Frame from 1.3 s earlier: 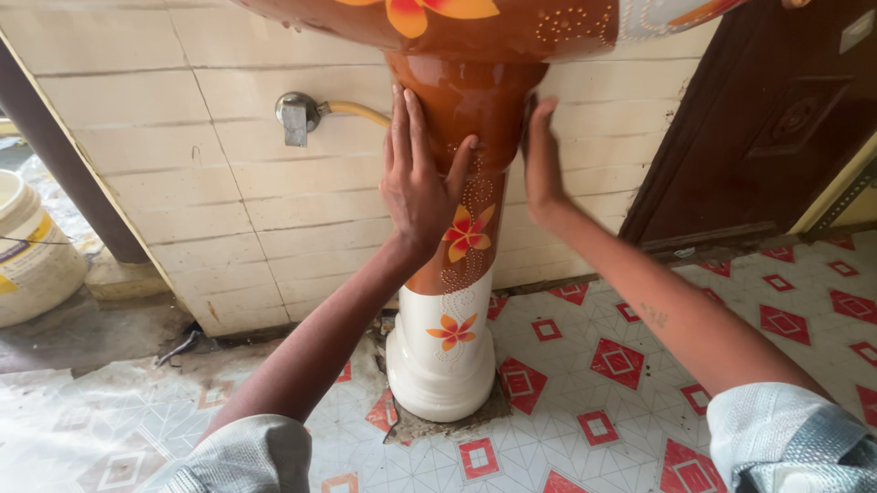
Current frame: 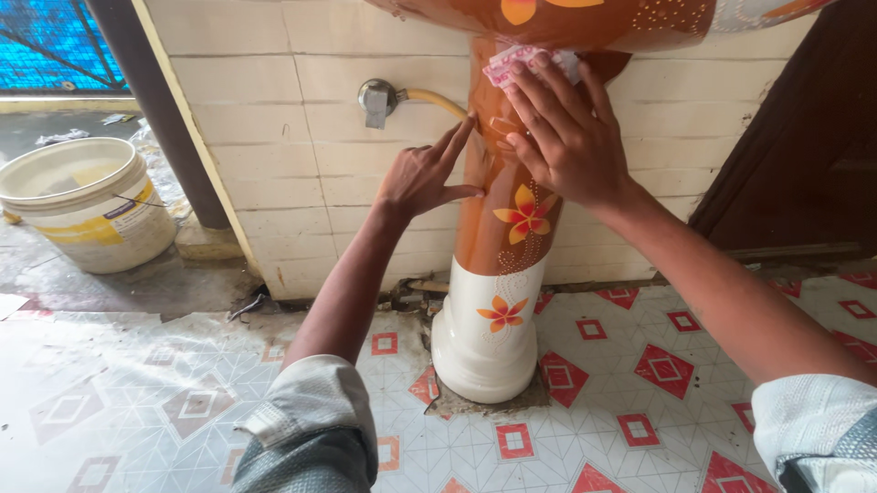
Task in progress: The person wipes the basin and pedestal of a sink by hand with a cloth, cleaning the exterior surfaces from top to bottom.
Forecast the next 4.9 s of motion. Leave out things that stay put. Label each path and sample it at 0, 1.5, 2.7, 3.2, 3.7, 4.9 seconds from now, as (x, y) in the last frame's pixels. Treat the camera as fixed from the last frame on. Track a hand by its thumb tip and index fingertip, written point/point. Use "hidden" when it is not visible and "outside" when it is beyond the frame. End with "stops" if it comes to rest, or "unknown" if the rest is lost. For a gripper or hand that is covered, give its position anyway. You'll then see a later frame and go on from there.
pink and white cloth: (529, 64) (501, 66) (495, 84) (525, 82) (554, 105) (554, 108)
left hand: (482, 199)/(464, 115) (472, 61)/(473, 59) (498, 85)/(474, 46) (533, 79)/(501, 49) (520, 82)/(503, 75) (507, 84)/(525, 91)
right hand: (507, 144)/(513, 97) (476, 141)/(476, 83) (500, 210)/(500, 192) (486, 230)/(476, 207) (531, 159)/(559, 122) (571, 93)/(562, 94)

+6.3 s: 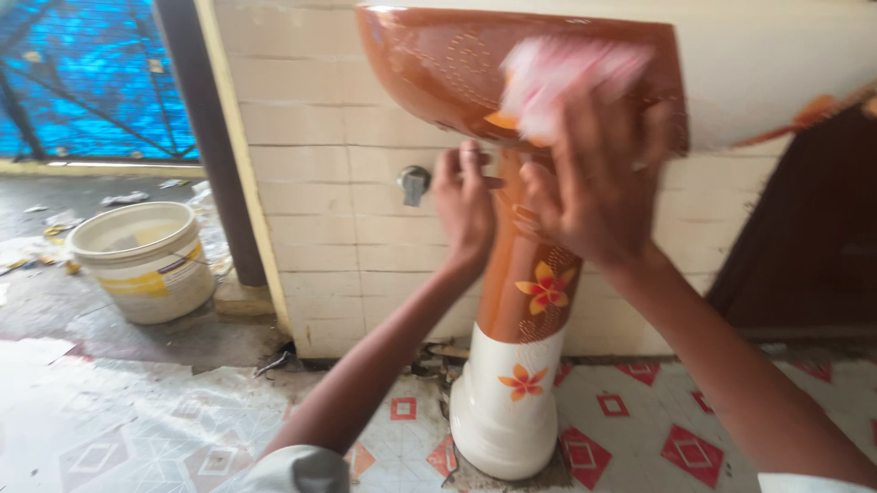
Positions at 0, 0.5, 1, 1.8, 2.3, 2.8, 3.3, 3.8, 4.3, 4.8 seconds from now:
pink and white cloth: (569, 82) (736, 29) (575, 111) (733, 126) (731, 147) (661, 171) (632, 169) (653, 173) (604, 127) (484, 155)
left hand: (468, 148)/(480, 150) (468, 125)/(418, 86) (528, 134)/(461, 83) (546, 133)/(469, 86) (539, 139)/(470, 96) (540, 136)/(469, 95) (545, 138)/(478, 96) (532, 146)/(501, 99) (538, 182)/(537, 176) (451, 163)/(443, 145)
right hand: (529, 162)/(563, 100) (654, 109)/(767, 11) (552, 192)/(602, 124) (636, 209)/(718, 143) (725, 143)/(748, 133) (665, 174)/(685, 161) (640, 171)/(632, 153) (657, 163)/(641, 156) (581, 140)/(564, 150) (471, 165)/(465, 162)

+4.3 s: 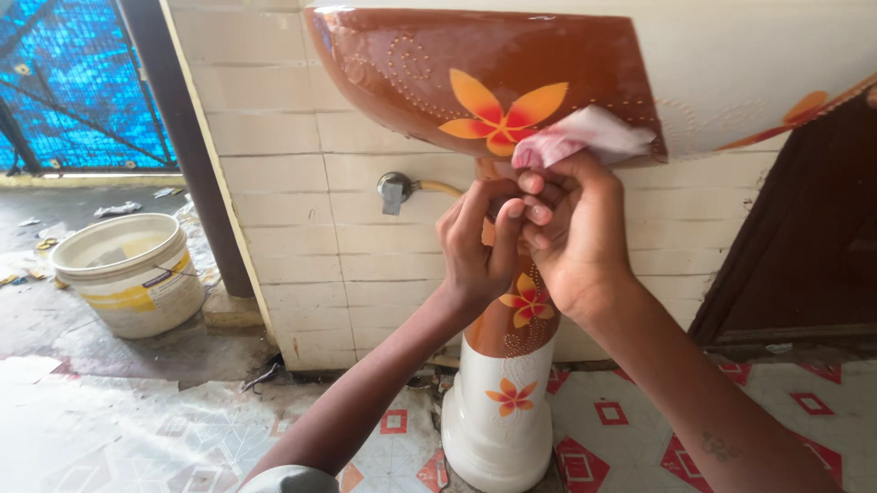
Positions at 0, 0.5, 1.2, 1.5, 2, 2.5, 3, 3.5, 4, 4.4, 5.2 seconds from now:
pink and white cloth: (581, 138) (470, 164) (422, 185) (439, 159) (410, 145) (404, 136) (350, 89) (336, 62) (376, 81) (371, 50) (402, 33)
left hand: (514, 197)/(514, 191) (432, 176)/(424, 157) (391, 185)/(394, 176) (403, 173)/(415, 171) (386, 148)/(406, 150) (395, 133)/(414, 140) (342, 108)/(349, 92) (345, 108)/(327, 53) (376, 106)/(380, 83) (373, 91)/(363, 48) (414, 106)/(395, 50)
right hand: (559, 152)/(541, 163) (457, 175)/(451, 172) (442, 178)/(445, 179) (459, 159)/(463, 154) (448, 157)/(441, 150) (424, 141)/(424, 134) (365, 111)/(357, 101) (372, 136)/(368, 113) (372, 124)/(351, 96) (364, 134)/(344, 100) (396, 99)/(377, 80)

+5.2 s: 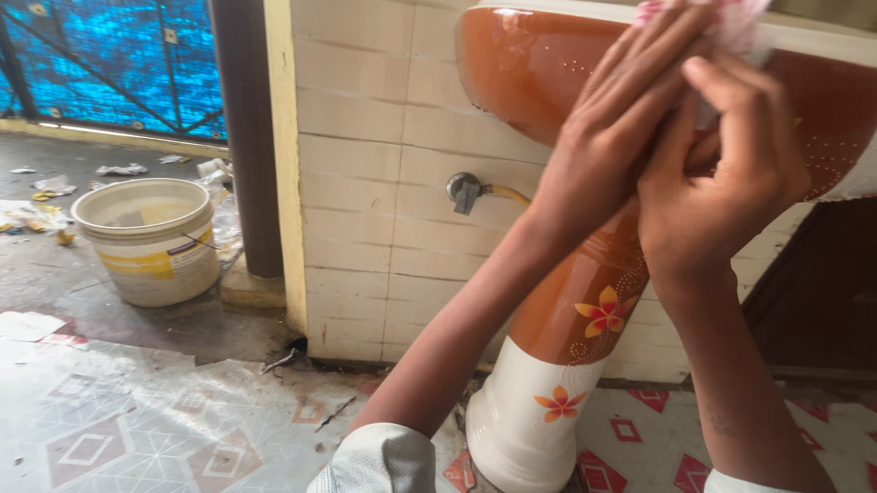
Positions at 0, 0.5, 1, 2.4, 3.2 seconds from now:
pink and white cloth: (715, 27) (570, 83) (490, 120) (484, 89) (535, 139)
left hand: (684, 110)/(698, 45) (561, 119)/(544, 79) (496, 136)/(493, 119) (459, 59)/(474, 73) (527, 135)/(539, 134)
right hand: (692, 100)/(692, 75) (553, 148)/(551, 120) (491, 183)/(495, 155) (540, 121)/(503, 114) (580, 165)/(552, 148)

